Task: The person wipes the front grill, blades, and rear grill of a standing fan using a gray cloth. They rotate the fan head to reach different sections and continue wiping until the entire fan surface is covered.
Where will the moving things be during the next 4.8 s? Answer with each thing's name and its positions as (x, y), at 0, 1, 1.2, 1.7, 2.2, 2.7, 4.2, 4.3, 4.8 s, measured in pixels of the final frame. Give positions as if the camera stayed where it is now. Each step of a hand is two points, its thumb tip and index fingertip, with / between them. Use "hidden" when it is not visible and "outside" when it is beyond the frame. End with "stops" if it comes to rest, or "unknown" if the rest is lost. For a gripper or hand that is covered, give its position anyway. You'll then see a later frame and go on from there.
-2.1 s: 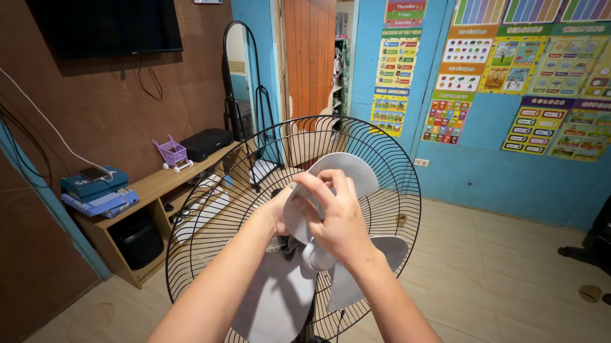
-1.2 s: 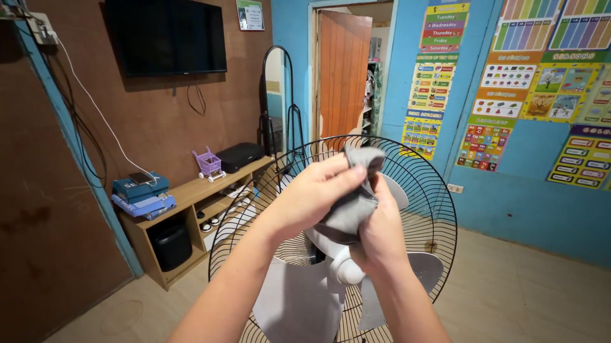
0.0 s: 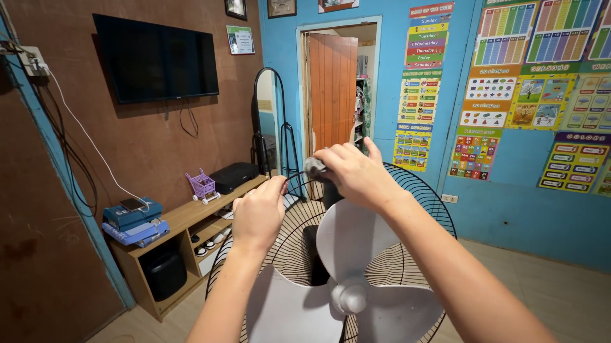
gray cleaning cloth: (317, 171) (351, 165) (294, 175) (352, 167) (428, 204) (391, 176) (439, 223) (439, 252) (440, 231)
standing fan with black wire grill and white blades: (339, 281) (337, 278) (339, 276) (339, 278) (345, 278) (349, 277) (365, 272) (364, 272) (362, 276)
right hand: (327, 176)/(318, 158) (352, 172)/(346, 158) (311, 178)/(301, 168) (368, 170)/(357, 150) (423, 195)/(430, 182) (387, 174)/(395, 156) (447, 221)/(452, 207) (443, 245)/(452, 236) (437, 215)/(444, 204)

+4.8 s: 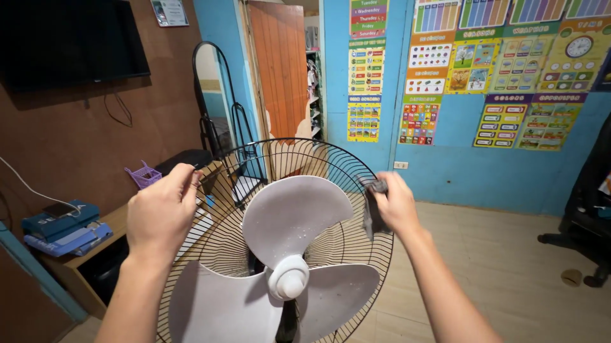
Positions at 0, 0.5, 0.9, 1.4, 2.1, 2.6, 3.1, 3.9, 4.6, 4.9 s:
gray cleaning cloth: (375, 204) (329, 148) (380, 206) (370, 199) (403, 187) (282, 198) (200, 233) (259, 173) (243, 176) (230, 182)
standing fan with black wire grill and white blades: (283, 265) (280, 265) (283, 263) (284, 264) (275, 274) (251, 288) (251, 288) (276, 270) stops
left hand: (199, 175)/(193, 175) (199, 176)/(195, 179) (200, 174)/(195, 176) (199, 175)/(193, 176) (199, 176)/(194, 178) (213, 197)/(215, 183) (201, 243)/(182, 204) (261, 170)/(249, 133) (224, 164)/(219, 160) (212, 172)/(207, 157)
right hand: (373, 188)/(379, 176) (324, 154)/(334, 134) (378, 205)/(389, 196) (369, 177)/(374, 163) (416, 170)/(413, 167) (297, 148)/(258, 162) (198, 219)/(192, 205) (297, 160)/(291, 135) (296, 146)/(293, 141) (296, 146)/(293, 141)

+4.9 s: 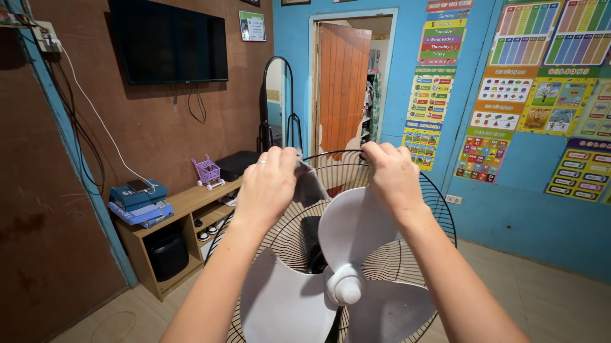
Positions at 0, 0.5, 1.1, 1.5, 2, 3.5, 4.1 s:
gray cleaning cloth: (307, 182) (249, 168) (283, 187) (234, 249) (272, 193) (221, 253) (275, 254)
standing fan with black wire grill and white blades: (336, 272) (340, 274) (337, 276) (336, 272) (337, 271) (319, 285) (319, 285)
left hand: (293, 170)/(291, 157) (235, 170)/(227, 141) (263, 184)/(259, 166) (212, 256)/(201, 242) (258, 187)/(251, 170) (212, 257)/(191, 226) (222, 235)/(214, 223)
right hand: (368, 158)/(365, 153) (370, 157)/(368, 153) (367, 157)/(365, 151) (366, 153)/(364, 149) (369, 154)/(365, 149) (276, 259)/(261, 223) (269, 259)/(295, 232)

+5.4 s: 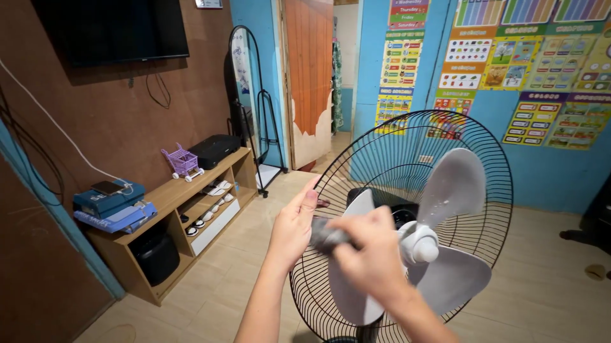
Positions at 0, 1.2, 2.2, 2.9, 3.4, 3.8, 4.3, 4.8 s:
gray cleaning cloth: (326, 236) (338, 191) (306, 276) (304, 251) (309, 283) (302, 264) (308, 298) (305, 291)
left hand: (312, 192)/(320, 179) (308, 187)/(313, 177) (304, 193)/(313, 183) (286, 248)/(305, 240) (281, 248)/(311, 242) (281, 262)/(308, 256) (273, 263)/(305, 252) (275, 266)/(300, 252)
right hand: (340, 243)/(331, 225) (342, 202)/(347, 188) (318, 293)/(305, 282) (318, 264)/(305, 252) (326, 292)/(311, 283) (318, 268)/(306, 254) (329, 305)/(310, 299) (323, 306)/(305, 303)

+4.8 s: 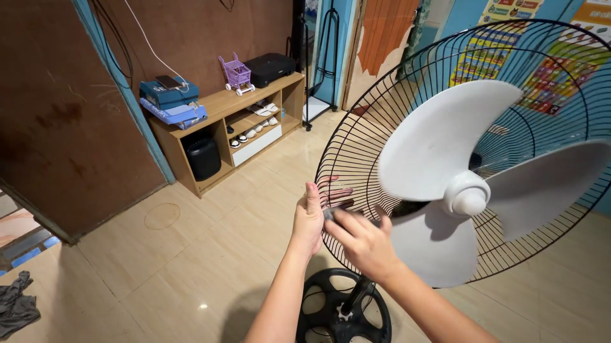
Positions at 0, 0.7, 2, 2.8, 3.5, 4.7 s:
gray cleaning cloth: (331, 214) (325, 196) (351, 252) (340, 236) (340, 230) (373, 266)
left hand: (308, 182)/(336, 179) (300, 184)/(328, 180) (317, 231)/(344, 219) (315, 238)/(339, 229) (326, 248)/(335, 236) (330, 248)/(344, 231)
right hand: (345, 233)/(329, 225) (335, 208)/(322, 195) (368, 263)/(352, 256) (359, 249)/(342, 239) (352, 242)/(341, 233) (395, 285)/(376, 275)

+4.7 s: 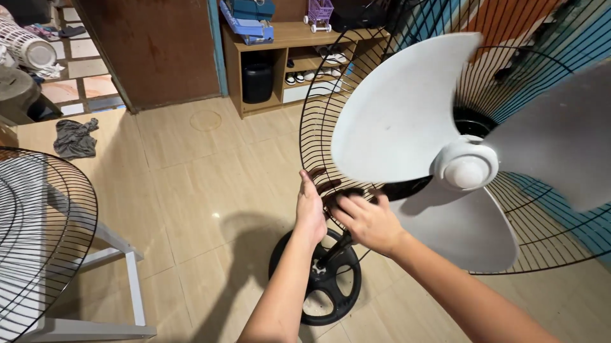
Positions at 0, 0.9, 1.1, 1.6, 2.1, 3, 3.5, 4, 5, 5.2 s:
gray cleaning cloth: (336, 202) (361, 221) (361, 228) (336, 216) (369, 223) (429, 236) (371, 235) (494, 242) (517, 279) (502, 292)
standing fan with black wire grill and white blades: (462, 154) (461, 155) (461, 152) (455, 153) (461, 155) (448, 150) (438, 153) (444, 148) (435, 147) (435, 147)
left hand: (301, 169)/(325, 166) (302, 170)/(324, 168) (300, 170)/(322, 169) (302, 188)/(330, 183) (298, 196)/(318, 199) (304, 211)/(330, 218) (303, 209)/(334, 212) (306, 209)/(327, 207) (368, 267)/(376, 286) (410, 261)/(398, 249)
right hand: (349, 226)/(334, 210) (376, 241)/(359, 228) (382, 239)/(360, 225) (350, 229)/(337, 214) (407, 257)/(395, 243) (432, 249)/(443, 226) (377, 255)/(374, 235) (491, 257)/(510, 239) (531, 284)/(532, 274) (525, 301)/(524, 285)

